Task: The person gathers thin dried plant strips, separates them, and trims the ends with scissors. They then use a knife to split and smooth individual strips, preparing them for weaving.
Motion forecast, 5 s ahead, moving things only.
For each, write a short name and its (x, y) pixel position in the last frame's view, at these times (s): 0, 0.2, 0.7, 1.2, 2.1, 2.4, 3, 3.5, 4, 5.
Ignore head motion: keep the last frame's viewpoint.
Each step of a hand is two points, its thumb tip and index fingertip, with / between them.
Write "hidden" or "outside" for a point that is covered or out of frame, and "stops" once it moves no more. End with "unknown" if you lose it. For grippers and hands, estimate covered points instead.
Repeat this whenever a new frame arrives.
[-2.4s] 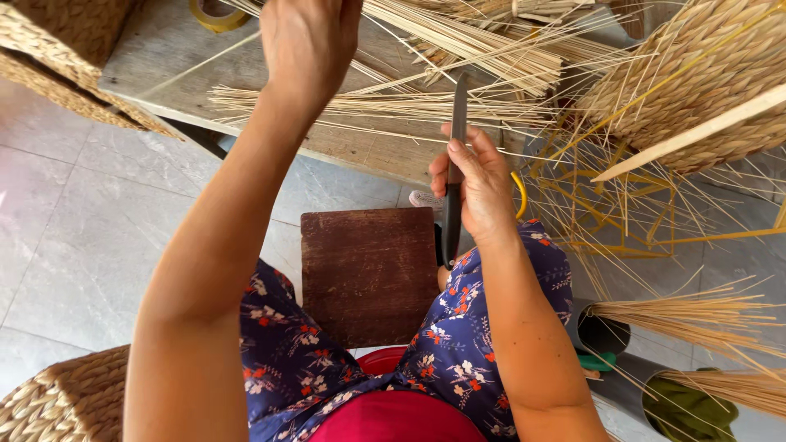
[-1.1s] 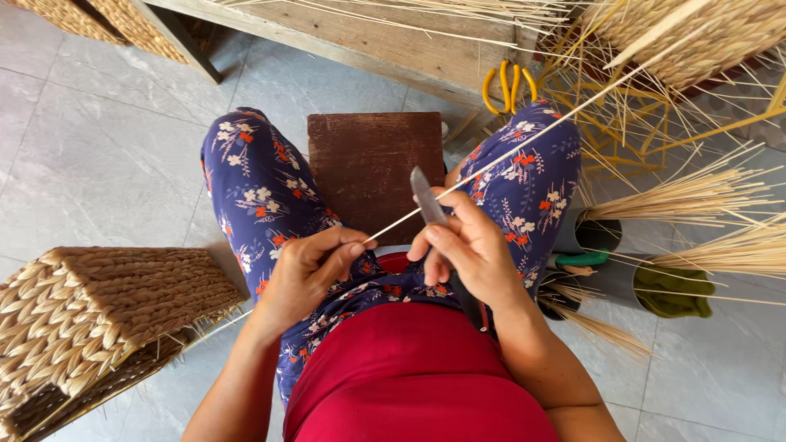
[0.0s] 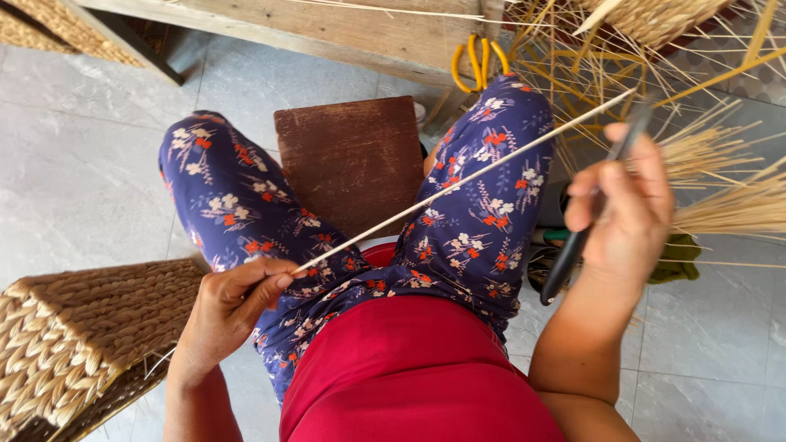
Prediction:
black-handled knife: (594, 206) (541, 217) (454, 239) (560, 210) (476, 225) (556, 202) (489, 246) (469, 232) (584, 194) (484, 232)
thin dried plant strip: (387, 225) (374, 195) (415, 203) (377, 234) (408, 211) (382, 225) (414, 199) (416, 207) (333, 226) (419, 210)
left hand: (287, 275)/(297, 267) (308, 253)/(319, 247) (333, 250)/(345, 243) (306, 266)/(316, 256) (344, 246)/(352, 235) (324, 253)/(330, 243) (358, 236)/(366, 231) (331, 255)/(339, 248) (270, 269)/(281, 260) (344, 254)/(352, 252)
right hand: (620, 160)/(619, 131) (544, 193)/(548, 143) (445, 217)/(433, 184) (568, 178)/(563, 148) (471, 203)/(463, 175) (560, 173)/(558, 148) (482, 219)/(470, 175) (458, 214)/(445, 185) (597, 162)/(591, 137) (475, 207)/(465, 179)

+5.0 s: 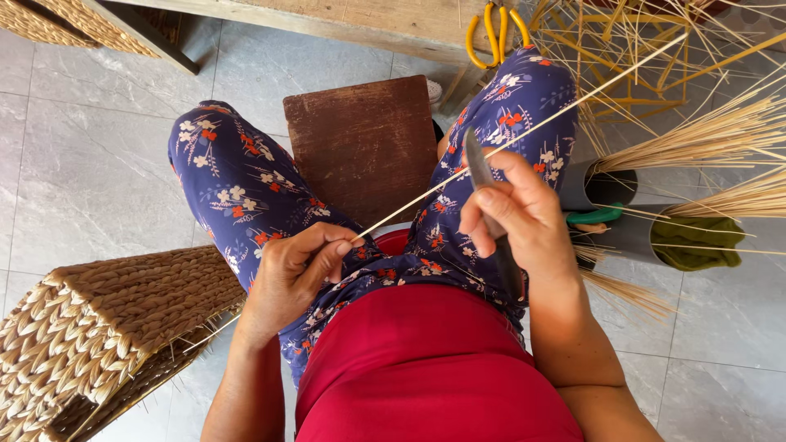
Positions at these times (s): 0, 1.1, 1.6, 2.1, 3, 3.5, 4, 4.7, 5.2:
black-handled knife: (494, 219) (420, 246) (523, 195) (530, 201) (577, 188) (514, 205) (468, 239) (471, 236) (485, 223)
thin dried plant strip: (424, 196) (406, 191) (364, 203) (320, 172) (324, 218) (78, 283) (280, 230) (467, 181) (476, 165)
left hand: (347, 243)/(355, 241) (324, 242)/(336, 236) (273, 238)/(284, 236) (281, 224)/(292, 223) (275, 242)/(286, 240) outside (16, 322)/(24, 309) (410, 254)/(425, 246) unknown
right hand: (484, 192)/(473, 162) (408, 238)/(383, 205) (518, 168)/(500, 145) (521, 180)/(514, 127) (586, 141)/(575, 110) (505, 164)/(485, 138) (450, 217)/(422, 196) (457, 212)/(441, 171) (475, 191)/(457, 156)

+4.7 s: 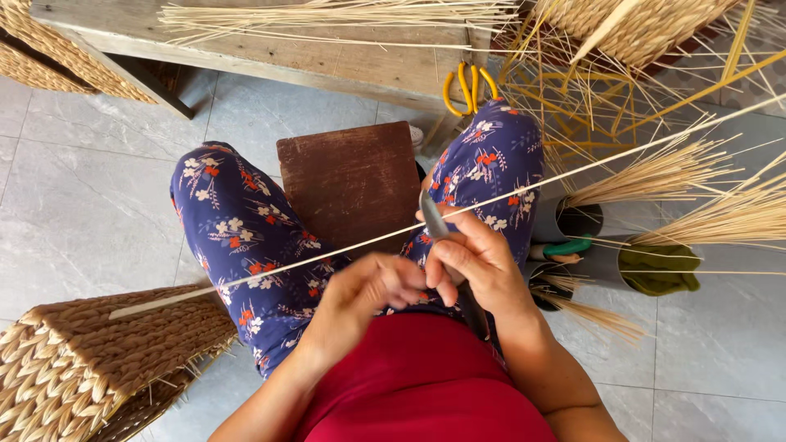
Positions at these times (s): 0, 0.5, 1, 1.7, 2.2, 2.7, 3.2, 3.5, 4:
black-handled knife: (453, 265) (466, 253) (476, 247) (433, 268) (478, 245) (568, 218) (506, 253) (432, 270) (535, 224)
thin dried plant strip: (448, 215) (455, 200) (450, 200) (418, 224) (430, 227) (371, 264) (348, 248) (414, 229) (411, 242)
right hand: (440, 243)/(424, 207) (456, 224)/(438, 193) (470, 220)/(451, 191) (420, 250)/(408, 219) (471, 220)/(458, 202) (576, 188)/(569, 164) (502, 229)/(491, 183) (417, 256)/(401, 226) (533, 197)/(523, 174)

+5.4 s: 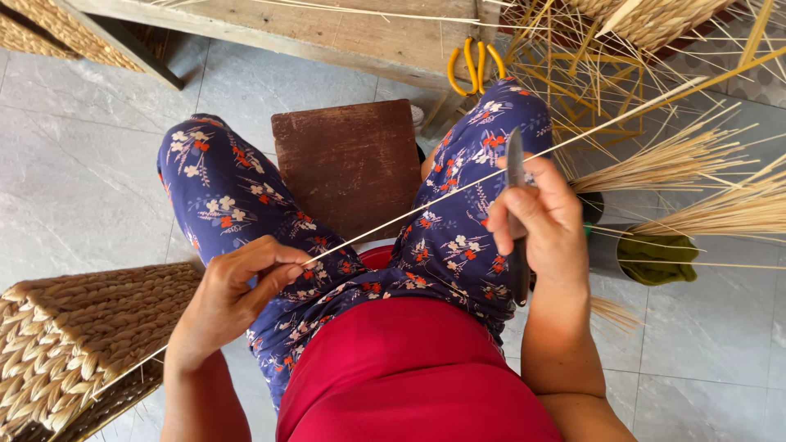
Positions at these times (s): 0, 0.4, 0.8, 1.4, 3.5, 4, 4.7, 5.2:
black-handled knife: (516, 219) (606, 204) (462, 257) (522, 215) (500, 134) (481, 126) (480, 131) (472, 175)
thin dried plant strip: (393, 221) (343, 237) (369, 211) (363, 227) (375, 217) stops
left hand: (297, 269)/(305, 260) (253, 278)/(262, 267) (306, 258)/(314, 247) (277, 270)/(284, 258) (284, 62)/(328, 66) outside outside (386, 17)/(386, 13)
right hand: (512, 190)/(502, 165) (625, 165)/(625, 137) (452, 239)/(439, 186) (516, 185)/(505, 162) (503, 110)/(491, 95) (484, 102)/(470, 94) (481, 107)/(467, 97) (466, 143)/(454, 126)

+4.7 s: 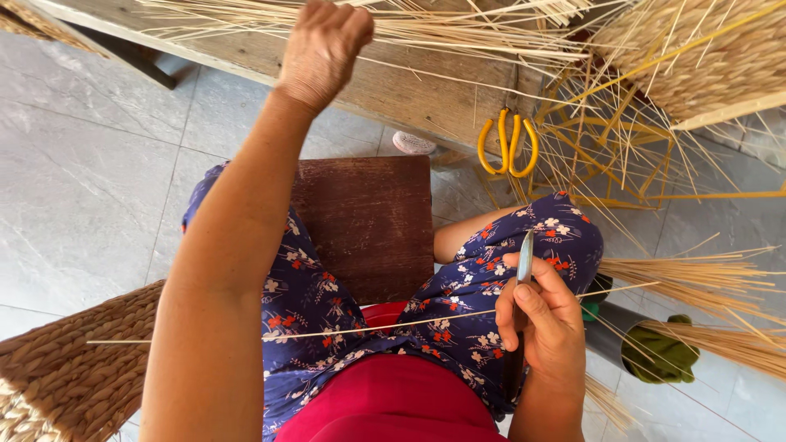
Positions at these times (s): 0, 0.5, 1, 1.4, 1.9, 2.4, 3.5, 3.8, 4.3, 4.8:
black-handled knife: (519, 309) (508, 367) (476, 418) (507, 441) (578, 436) (479, 425) (542, 387) (560, 376) outside outside
thin dried plant strip: hidden (455, 206) (463, 389) (447, 418) outside (436, 396) (374, 436) (400, 441) outside outside
left hand: (355, 17)/(357, 30) (442, 210)/(443, 205) (413, 422)/(420, 407) outside/(409, 435) outside (409, 438)/(418, 422) outside/(380, 436) outside/(389, 441) outside outside
right hand: (524, 286)/(508, 259) (507, 336)/(494, 303) (466, 401)/(460, 357) (503, 417)/(493, 388) (592, 418)/(583, 386) (479, 406)/(467, 354) (552, 276)/(566, 243) (537, 360)/(540, 309) outside/(429, 441) outside

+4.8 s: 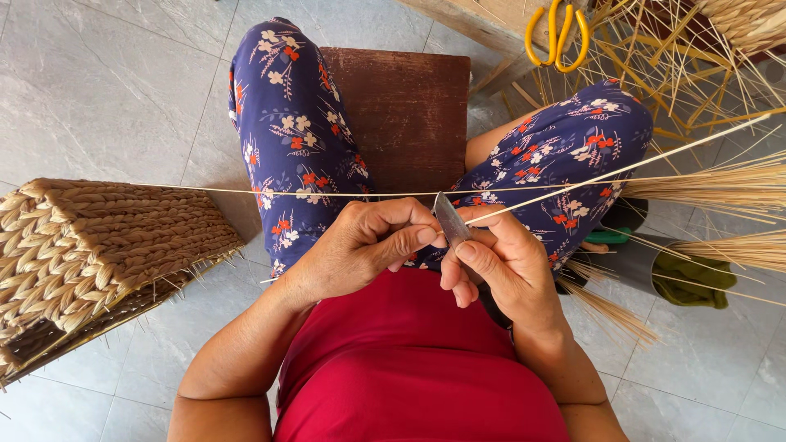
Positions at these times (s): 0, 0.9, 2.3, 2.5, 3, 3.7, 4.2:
black-handled knife: (470, 260) (474, 261) (658, 220) (663, 211) (500, 234) (570, 234) (549, 219)
thin dried plant strip: (510, 209) (500, 214) (395, 222) (407, 203) (462, 197) (434, 194) (457, 203)
left hand: (431, 233)/(440, 244) (422, 241)/(429, 252) (362, 232)/(371, 243) (373, 218)/(383, 228) (427, 208)/(433, 214) (400, 208)/(408, 216) (420, 214)/(424, 222)
right hand: (465, 242)/(450, 223) (473, 240)/(458, 220) (685, 191)/(676, 163) (711, 170)/(697, 140) (499, 213)/(497, 171) (564, 214)/(573, 158) (547, 195)/(546, 165)

